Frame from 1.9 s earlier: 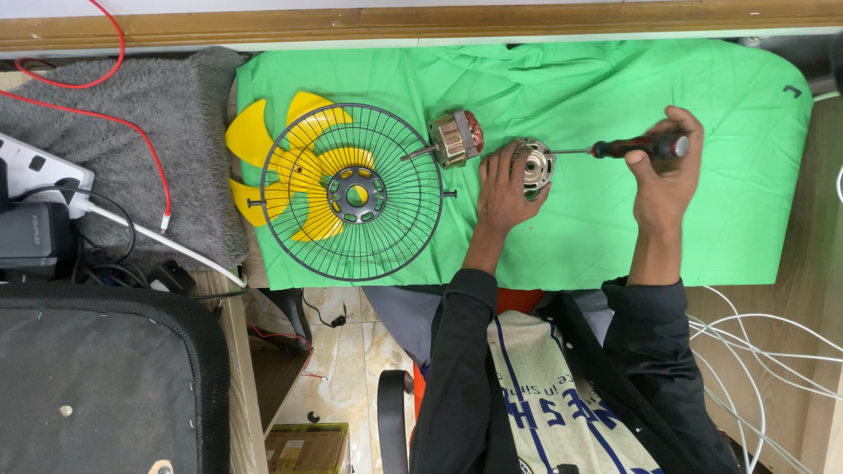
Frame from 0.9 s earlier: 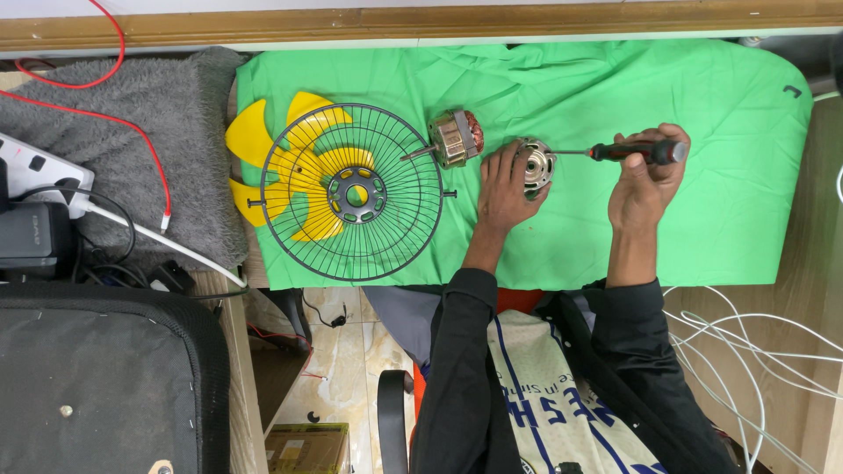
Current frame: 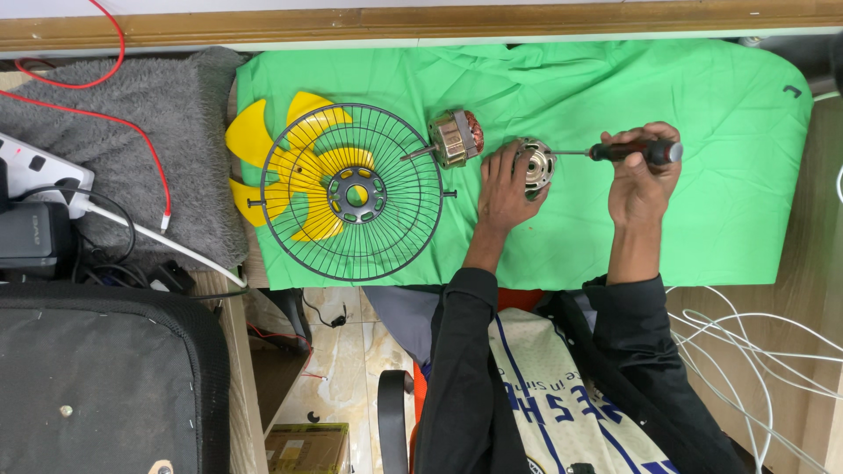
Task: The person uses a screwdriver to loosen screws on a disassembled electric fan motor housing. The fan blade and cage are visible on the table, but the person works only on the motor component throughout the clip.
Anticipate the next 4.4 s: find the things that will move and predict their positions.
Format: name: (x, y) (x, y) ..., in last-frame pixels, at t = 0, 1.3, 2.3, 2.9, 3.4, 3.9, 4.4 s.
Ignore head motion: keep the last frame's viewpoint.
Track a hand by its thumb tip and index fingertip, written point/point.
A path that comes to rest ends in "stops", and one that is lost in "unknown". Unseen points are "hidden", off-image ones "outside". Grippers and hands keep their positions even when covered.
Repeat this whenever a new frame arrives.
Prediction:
left hand: (545, 185)/(530, 150) (543, 185)/(530, 149) (560, 160)/(553, 149) (563, 155)/(554, 153) (553, 156)/(554, 148) (554, 153)/(548, 149) (551, 164)/(547, 158)
right hand: (629, 148)/(647, 124) (636, 149)/(664, 107) (626, 137)/(672, 106) (658, 154)/(685, 119) (646, 147)/(670, 122) (647, 159)/(664, 123) (629, 160)/(657, 130)

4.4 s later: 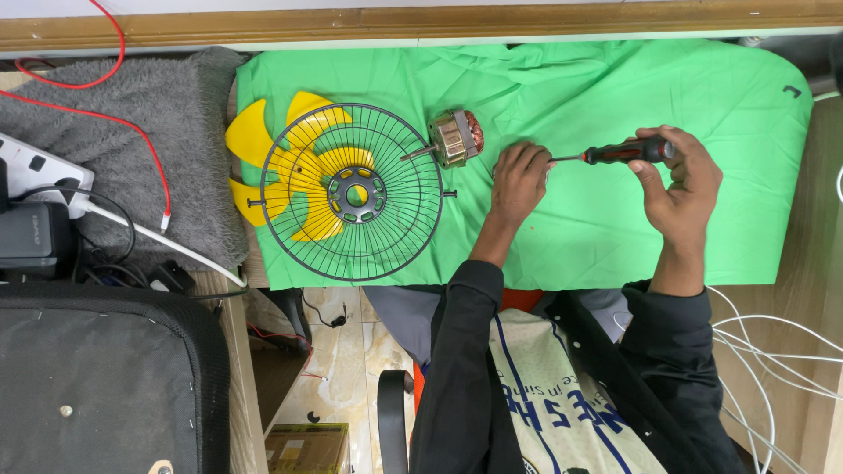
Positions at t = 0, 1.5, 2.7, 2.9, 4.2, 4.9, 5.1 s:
black and red screwdriver: (610, 154) (599, 164) (605, 167) (608, 165) (603, 169) (590, 167) (599, 161)
left hand: (551, 164)/(547, 159) (545, 188)/(543, 164) (540, 176)/(538, 170) (542, 176)/(536, 168) (540, 180)/(528, 159) (534, 169)/(530, 164) (537, 171)/(536, 162)
right hand: (629, 161)/(657, 130) (610, 168)/(642, 139) (640, 177)/(661, 146) (631, 165)/(668, 142) (627, 173)/(651, 150) (613, 178)/(633, 141) (616, 163)/(645, 126)

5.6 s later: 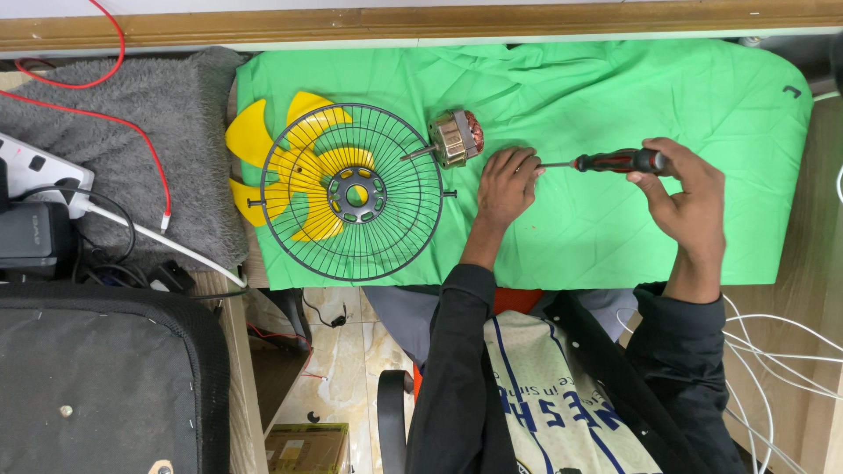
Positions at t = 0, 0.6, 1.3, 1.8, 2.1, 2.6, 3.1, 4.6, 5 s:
right hand: (625, 171)/(648, 145) (639, 157)/(649, 149) (636, 177)/(656, 154) (621, 172)/(645, 144) (621, 161)/(659, 144) (624, 159)/(655, 141) (611, 167)/(640, 149) (625, 171)/(655, 150) (631, 174)/(654, 154)

